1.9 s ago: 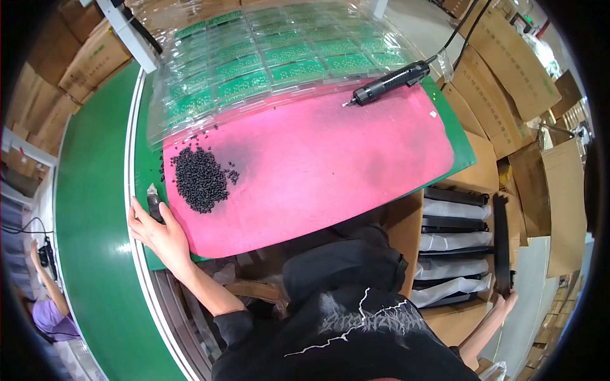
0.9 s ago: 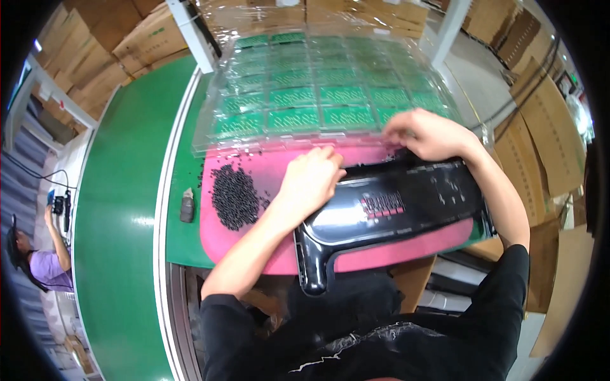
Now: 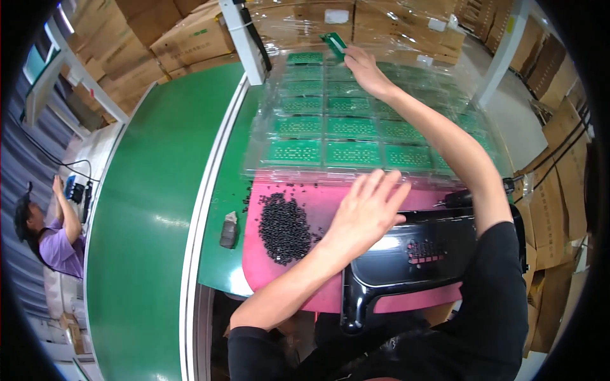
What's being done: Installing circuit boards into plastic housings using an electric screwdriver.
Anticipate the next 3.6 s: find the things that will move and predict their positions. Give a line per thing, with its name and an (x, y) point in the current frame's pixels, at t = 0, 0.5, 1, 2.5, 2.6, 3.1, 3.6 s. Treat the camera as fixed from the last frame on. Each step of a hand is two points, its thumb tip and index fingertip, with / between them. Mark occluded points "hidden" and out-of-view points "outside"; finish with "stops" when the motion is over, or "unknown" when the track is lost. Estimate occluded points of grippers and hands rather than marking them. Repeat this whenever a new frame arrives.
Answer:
green circuit board: (335, 45) (441, 226) (449, 285) (432, 242) (431, 242) stops
left hand: (396, 223)/(402, 195) (421, 235)/(433, 221) (412, 295)/(425, 263) (394, 266)/(403, 230) (389, 267)/(404, 231) (395, 265)/(405, 229) (335, 206)/(336, 192)
right hand: (347, 63)/(347, 50) (467, 250)/(470, 189) (467, 280)/(463, 268) (449, 258)/(453, 229) (449, 257)/(453, 229) (451, 257)/(453, 227) (509, 196)/(513, 175)

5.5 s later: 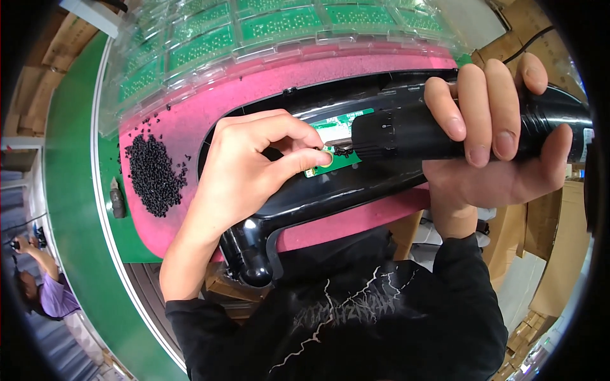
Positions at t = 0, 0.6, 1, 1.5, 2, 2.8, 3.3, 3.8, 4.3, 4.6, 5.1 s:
black electric screwdriver: (467, 131) (460, 117) (495, 100) (469, 74) (456, 66) (454, 104) (441, 94) (433, 61) (446, 92) (451, 100) (447, 81)
pinch of small black screws: (326, 150) (323, 151) hidden hidden hidden (316, 135) (311, 122) (313, 130) (315, 136) (316, 137) (313, 132)
left hand: (320, 155)/(314, 146) (320, 160)/(318, 141) (286, 120)/(279, 122) (310, 158)/(304, 146) (306, 155)/(303, 147) (314, 148)/(304, 131) (297, 130)/(299, 118) (290, 118)/(283, 119) (307, 144)/(303, 133) (312, 151)/(307, 143) (299, 137)/(302, 124)
right hand: (569, 163)/(544, 87) (554, 115)/(496, 42) (529, 81)/(479, 37) (440, 36)/(432, 36) (402, 45)/(406, 28) (569, 100)/(498, 10) (479, 45)/(428, 27) (384, 38)/(374, 38) (504, 53)/(418, 19) (538, 120)/(463, 24) (441, 2)/(398, 5)

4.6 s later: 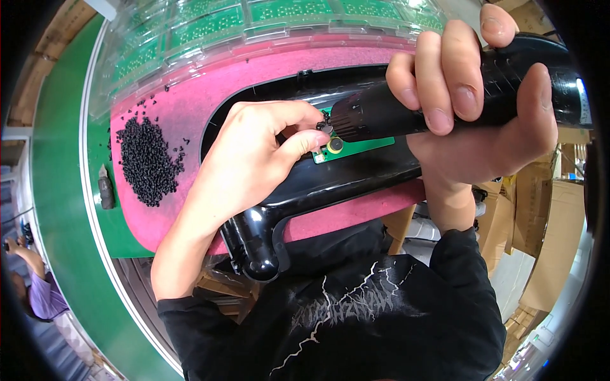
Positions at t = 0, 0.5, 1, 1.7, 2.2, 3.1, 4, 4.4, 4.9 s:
black electric screwdriver: (462, 93) (460, 75) (444, 46) (455, 66) (465, 93) (455, 80) (511, 130) (508, 109) (479, 117)
left hand: (318, 139)/(313, 131) (306, 123)/(310, 111) (306, 106)/(286, 112) (311, 133)/(297, 124) (317, 130)/(314, 116) (308, 114)/(300, 106) (287, 145)/(116, 17) unknown
right hand: (549, 113)/(492, 25) (479, 4)/outside (351, 47)/(365, 20) (490, 54)/(429, 19) (545, 91)/(493, 40) (399, 168)/(342, 74) (546, 153)/(513, 95) (511, 112)/(483, 77) (463, 111)/(443, 83)

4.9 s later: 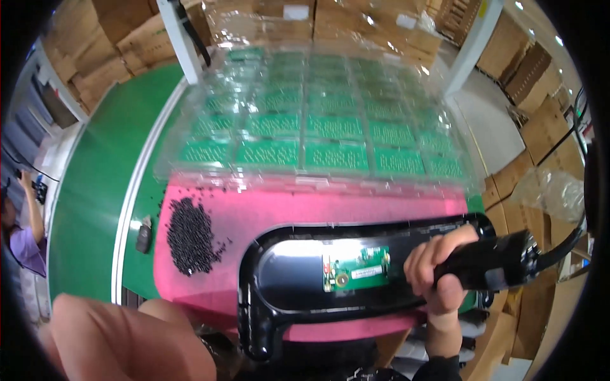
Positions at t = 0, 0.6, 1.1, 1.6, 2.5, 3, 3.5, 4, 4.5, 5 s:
black plastic housing: (360, 271) (360, 271) (388, 276) (369, 292) (65, 254) (62, 283) stops
black plastic housing: hidden hidden hidden hidden (458, 315) (453, 316) (508, 353) (431, 284) (365, 275) (363, 276)
green circuit board: (356, 270) (356, 270) (378, 269) (353, 287) (140, 309) (65, 290) stops
green circuit board: (245, 54) (245, 54) (245, 54) (245, 54) (245, 54) (245, 54) (245, 54) (245, 54) (245, 54) (200, 65)
black electric screwdriver: (472, 265) (447, 198) (431, 162) stops
left hand: outside/(57, 316) outside (268, 332)/(268, 352) (253, 369)/(280, 339) (80, 229)/(92, 214) (214, 227)/(209, 200) (286, 216)/(290, 211) (330, 267)/(340, 221) (299, 240)/(308, 217) (302, 241)/(310, 221)
right hand: (448, 278)/(446, 247) (465, 171)/(456, 175) (452, 375)/outside unknown

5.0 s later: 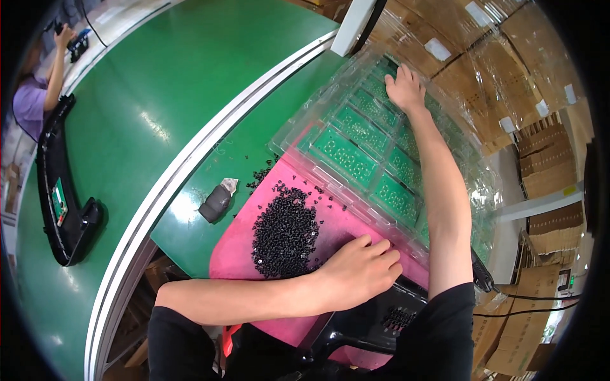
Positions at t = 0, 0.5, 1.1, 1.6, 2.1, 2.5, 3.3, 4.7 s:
green circuit board: (395, 70) (467, 160) outside (395, 364) (398, 325) (394, 325) (394, 322) (393, 318)
black electric screwdriver: (481, 273) (481, 273) (481, 273) (481, 273) (481, 273) (481, 273) (481, 273) (496, 303)
left hand: (372, 280)/(386, 268) (395, 270)/(399, 202) (357, 369)/(380, 361) (355, 360)/(397, 339) (349, 321)/(383, 296) (342, 324)/(380, 297) (346, 319)/(385, 295) (343, 236)/(341, 229)
right hand: (387, 78)/(398, 68) (457, 229)/(471, 169) (391, 373)/(410, 367) (408, 358)/(407, 346) (391, 338)/(419, 315) (387, 340)/(413, 317) (391, 341)/(415, 316) (502, 314)/(508, 288)

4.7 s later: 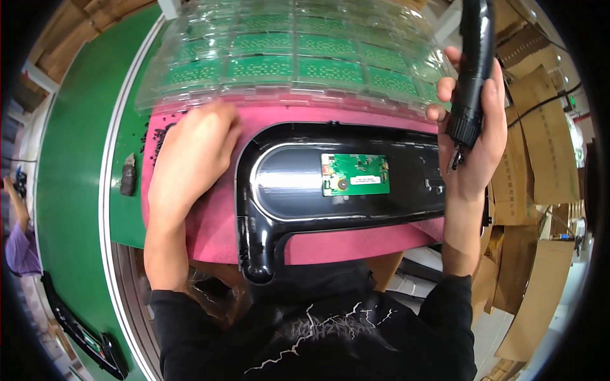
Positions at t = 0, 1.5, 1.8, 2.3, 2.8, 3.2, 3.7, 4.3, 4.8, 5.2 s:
black electric screwdriver: (472, 76) (466, 184) (473, 150) (466, 139) (466, 160) (453, 202) (442, 196) (435, 168) (429, 128) (422, 118)
left hand: (236, 128)/(232, 126) (347, 199)/(345, 188) (324, 166)/(319, 160) (334, 200)/(326, 190) (342, 196)/(333, 185) (337, 197)/(338, 186) (338, 197)/(335, 181) (331, 202)/(324, 180) (310, 212)/(310, 202) (315, 207)/(311, 198)
right hand: (488, 79)/(471, 53) (542, 236)/(518, 168) (526, 156)/(477, 119) (498, 132)/(450, 112) (529, 172)/(492, 132) (545, 256)/(533, 190) (528, 271)/(516, 183) (515, 231)/(464, 141) (459, 125)/(397, 97) (446, 109)/(394, 90)

